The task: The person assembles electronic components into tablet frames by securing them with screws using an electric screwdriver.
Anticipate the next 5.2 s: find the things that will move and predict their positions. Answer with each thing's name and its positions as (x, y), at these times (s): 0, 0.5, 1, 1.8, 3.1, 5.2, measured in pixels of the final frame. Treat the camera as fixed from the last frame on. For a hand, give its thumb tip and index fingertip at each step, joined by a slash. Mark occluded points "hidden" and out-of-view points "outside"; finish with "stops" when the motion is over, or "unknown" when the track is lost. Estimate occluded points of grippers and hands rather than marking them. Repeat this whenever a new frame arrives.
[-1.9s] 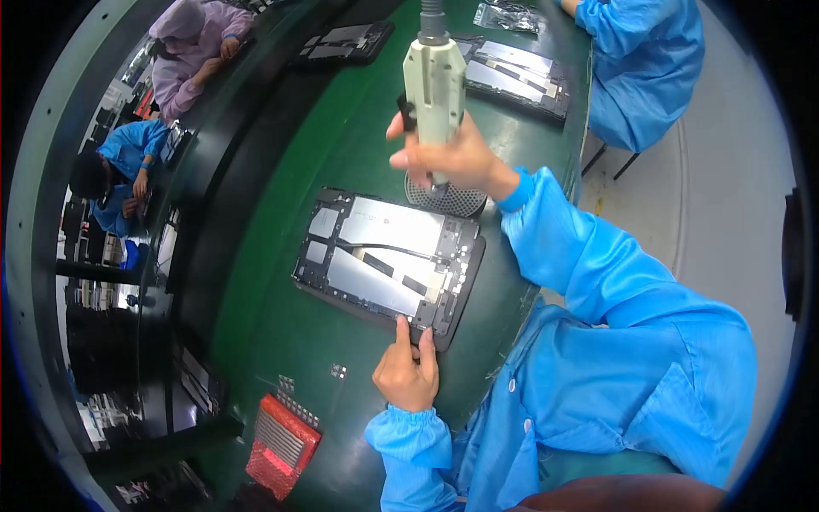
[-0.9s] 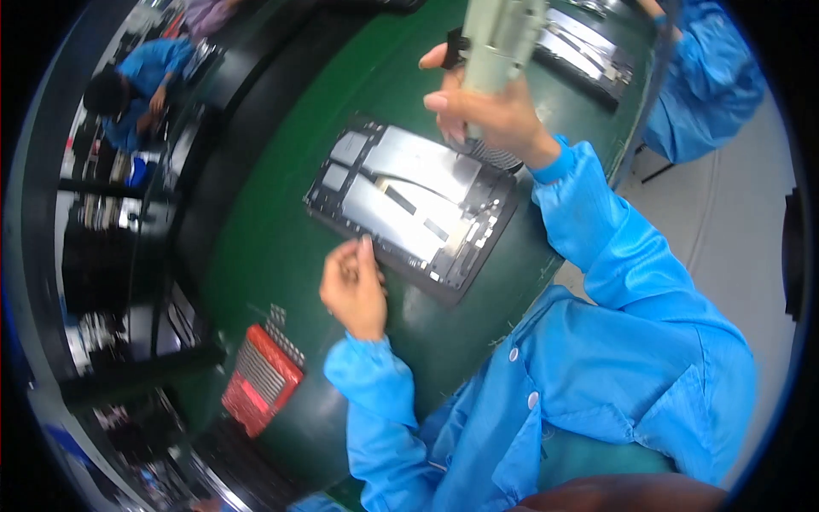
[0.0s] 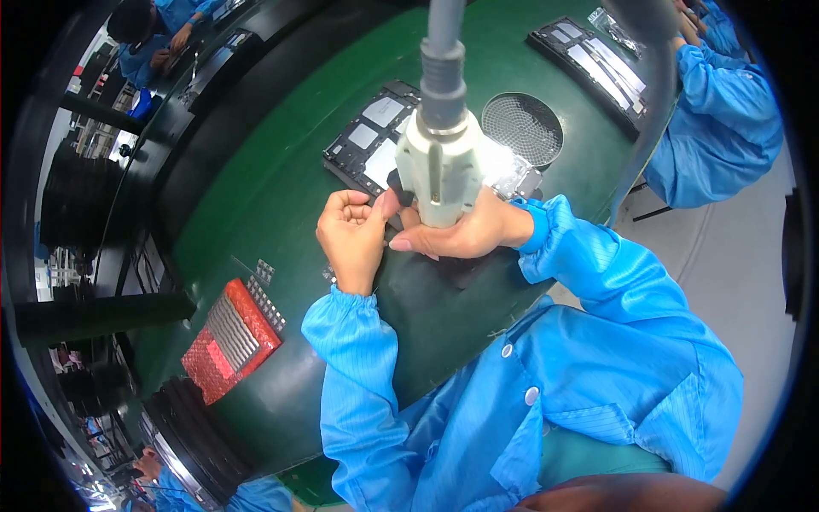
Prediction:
pale green electric screwdriver: (442, 166) (551, 55) (526, 35) (509, 36) (536, 56) (530, 40)
open tablet frame on black pad: (403, 173) (403, 173) (403, 173) (403, 173) (262, 117) (210, 173)
left hand: (384, 191)/(367, 197) (389, 196)/(365, 202) (389, 201)/(343, 187) (429, 233)/(410, 226) (273, 172)/(259, 152) (477, 297)/(459, 265)
right hand: (401, 249)/(382, 205) (473, 114)/(466, 77) (487, 72)/(485, 49) (478, 75)/(480, 57) (488, 87)/(487, 57) (494, 69)/(478, 40)

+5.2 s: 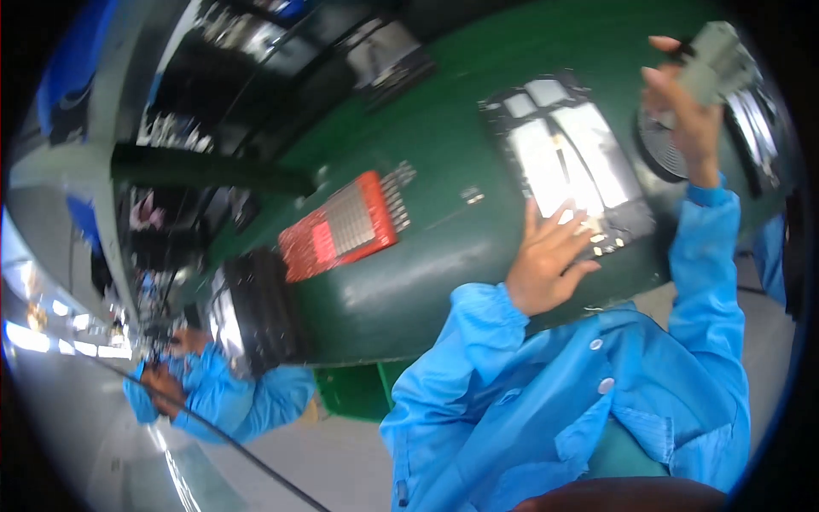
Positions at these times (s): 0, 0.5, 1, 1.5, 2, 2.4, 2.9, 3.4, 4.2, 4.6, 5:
pale green electric screwdriver: (712, 67) (713, 89) (720, 96) (700, 97) (698, 100) (697, 102) (668, 85) (584, 80) (665, 65) (734, 88) (709, 71)
open tablet frame on black pad: (566, 166) (588, 141) stops
small metal bracket strip: (472, 196) (472, 196) (480, 195) (489, 185) (489, 185) (489, 185) (489, 185) (489, 185) (489, 185) (489, 185) (491, 192)
tiny metal bracket: hidden hidden hidden (485, 211) (546, 219) (545, 221) hidden hidden hidden hidden hidden
left hand: (595, 273)/(594, 236) (473, 199)/(459, 181) (481, 202)/(470, 194) (485, 209)/(477, 199) (544, 224)/(541, 215) (545, 224)/(539, 215) (581, 250)/(566, 199) (590, 236)/(577, 185) (565, 222)/(548, 180) (472, 205)/(457, 188) (472, 209)/(460, 191)
right hand: (678, 76)/(669, 45) (649, 93)/(651, 55) (653, 98)/(657, 60) (642, 97)/(647, 60) (643, 100)/(652, 60) (648, 103)/(663, 52) (601, 124)/(599, 82) (542, 131)/(535, 96) (600, 109)/(601, 66) (691, 94)/(695, 75) (677, 87)/(679, 66)

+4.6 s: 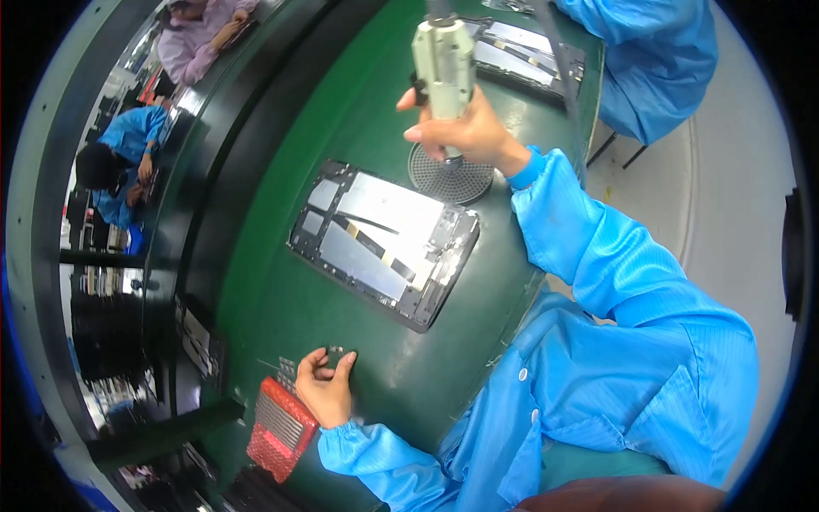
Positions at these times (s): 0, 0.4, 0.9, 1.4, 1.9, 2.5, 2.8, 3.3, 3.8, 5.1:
pale green electric screwdriver: (444, 72) (418, 82) (409, 89) (340, 233) (329, 244) (372, 223) (367, 226) (363, 223) hidden (370, 218)
open tablet frame on black pad: (383, 243) (383, 243) (383, 243) (383, 243) (383, 243) (383, 243) (383, 243) (383, 243) (392, 217) (199, 237)
small metal bracket strip: (337, 349) (343, 351) (346, 352) (355, 354) (340, 349) (354, 421) hidden hidden hidden hidden
left hand: (347, 359)/(327, 355) (350, 362)/(332, 356) (349, 357)/(330, 353) (362, 350)/(353, 350) (355, 346)/(351, 350) (394, 424)/(389, 428) outside outside (462, 328)/(440, 307) unknown
right hand: (410, 134)/(404, 109) (399, 137)/(391, 112) (394, 144)/(388, 120) (341, 315)/(317, 288) (334, 315)/(312, 290) (354, 302)/(342, 281) (356, 283)/(334, 261) (353, 295)/(337, 273) (501, 427)/(474, 452) (396, 289)/(359, 265)

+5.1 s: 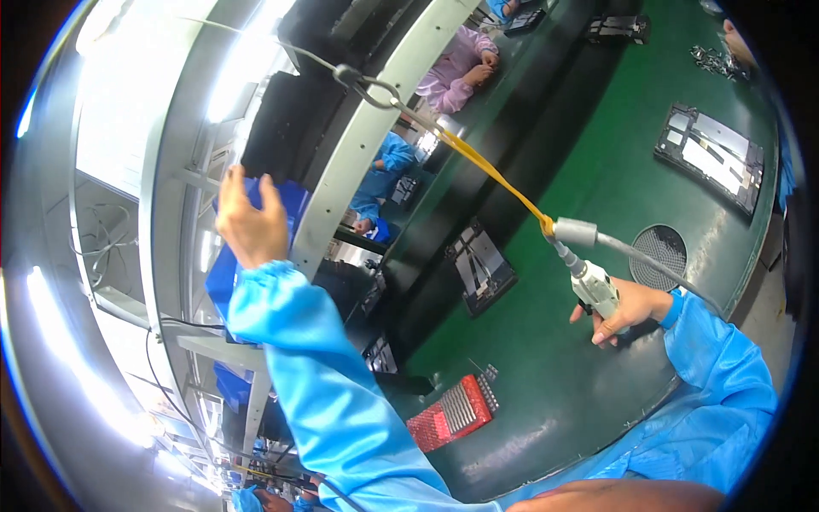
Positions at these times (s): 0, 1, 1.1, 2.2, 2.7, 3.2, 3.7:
pale green electric screwdriver: (595, 289) (595, 295) (595, 295) (665, 186) (645, 181) (628, 228) (633, 209)
open tablet frame on black pad: (271, 128) (258, 133) (256, 126) (478, 329) (580, 355) (585, 339) (585, 339)
left hand: (265, 178)/(238, 169) (247, 184)/(242, 156) (250, 168)/(243, 149) (444, 408)/(421, 408) (603, 426)/(585, 395) (552, 374)/(523, 356) (539, 355)/(513, 333)
right hand: (595, 344)/(577, 319) (599, 344)/(582, 324) (598, 343)/(582, 323) (637, 233)/(629, 192) (624, 233)/(620, 209) (609, 276)/(603, 251) (610, 257)/(610, 236)

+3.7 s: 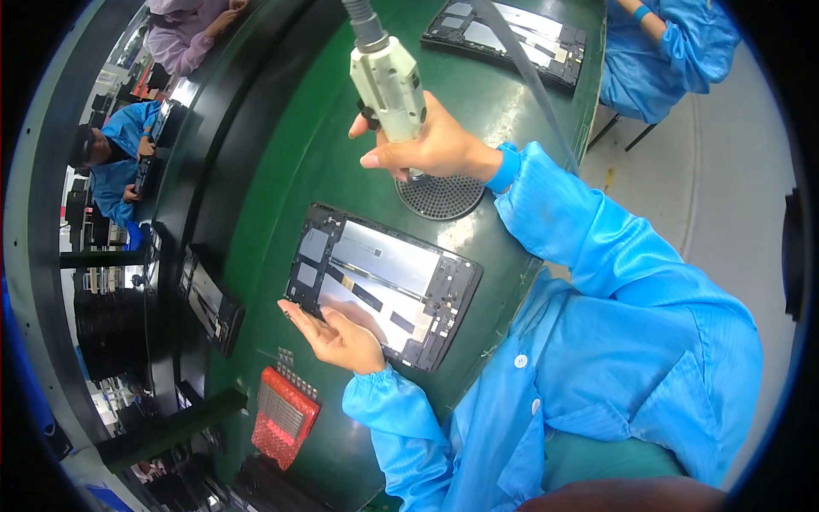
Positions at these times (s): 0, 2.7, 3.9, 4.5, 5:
pale green electric screwdriver: (389, 90) (479, 25) (417, 31) (404, 35) (388, 114)
round perforated screw tray: (439, 187) (460, 141) (406, 102) (470, 182) (470, 182)
left hand: (328, 316)/(282, 304) (441, 128)/(397, 99) (430, 115)/(375, 83) (419, 192)/(405, 181) (378, 155)/(381, 149)
right hand: (367, 161)/(361, 135) (418, 60)/(411, 45) (419, 59)/(419, 39) (409, 66)/(408, 48) (399, 154)/(379, 136)

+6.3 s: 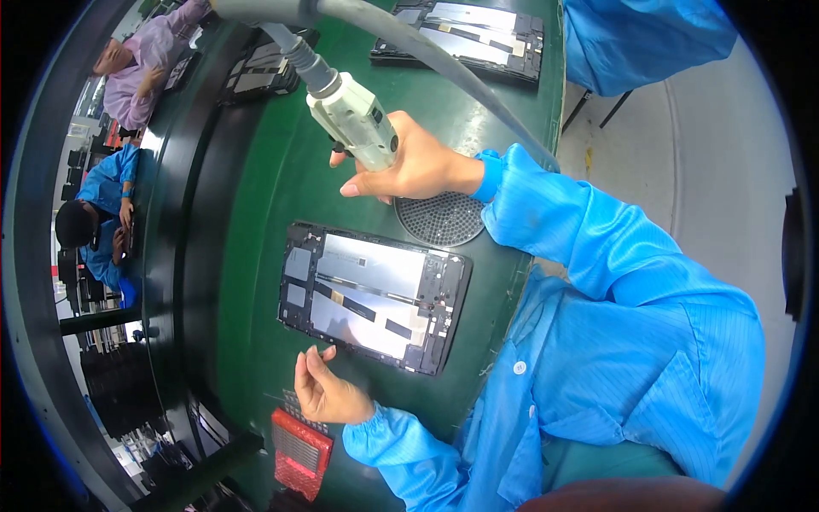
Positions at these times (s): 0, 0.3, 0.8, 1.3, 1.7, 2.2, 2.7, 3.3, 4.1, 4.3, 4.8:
pale green electric screwdriver: (354, 122) (387, 115) (398, 126) (338, 234) (296, 293) (313, 292) (316, 302) (325, 210) (360, 109) (354, 117) (365, 106)
small metal bracket strip: (289, 397) (289, 397) (289, 397) (289, 397) (289, 397) (289, 397) (308, 388) (345, 379) stops
tiny metal bracket: hidden (371, 366) (392, 348) hidden hidden hidden hidden hidden hidden hidden hidden
left hand: (309, 355)/(301, 350) (361, 368)/(354, 363) (386, 352)/(382, 351) (436, 348)/(393, 337) (431, 336)/(387, 327) (434, 338)/(389, 325) (365, 368)/(332, 370) (353, 387)/(330, 375) (348, 392)/(336, 396) stops
right hand: (349, 190)/(339, 163) (357, 175)/(339, 129) (359, 177)/(348, 133) (326, 343)/(294, 304) (316, 363)/(286, 338) (327, 363)/(289, 328) (327, 364)/(297, 341) (341, 300)/(303, 270) (355, 182)/(340, 154) (354, 186)/(339, 160) (350, 196)/(331, 161)

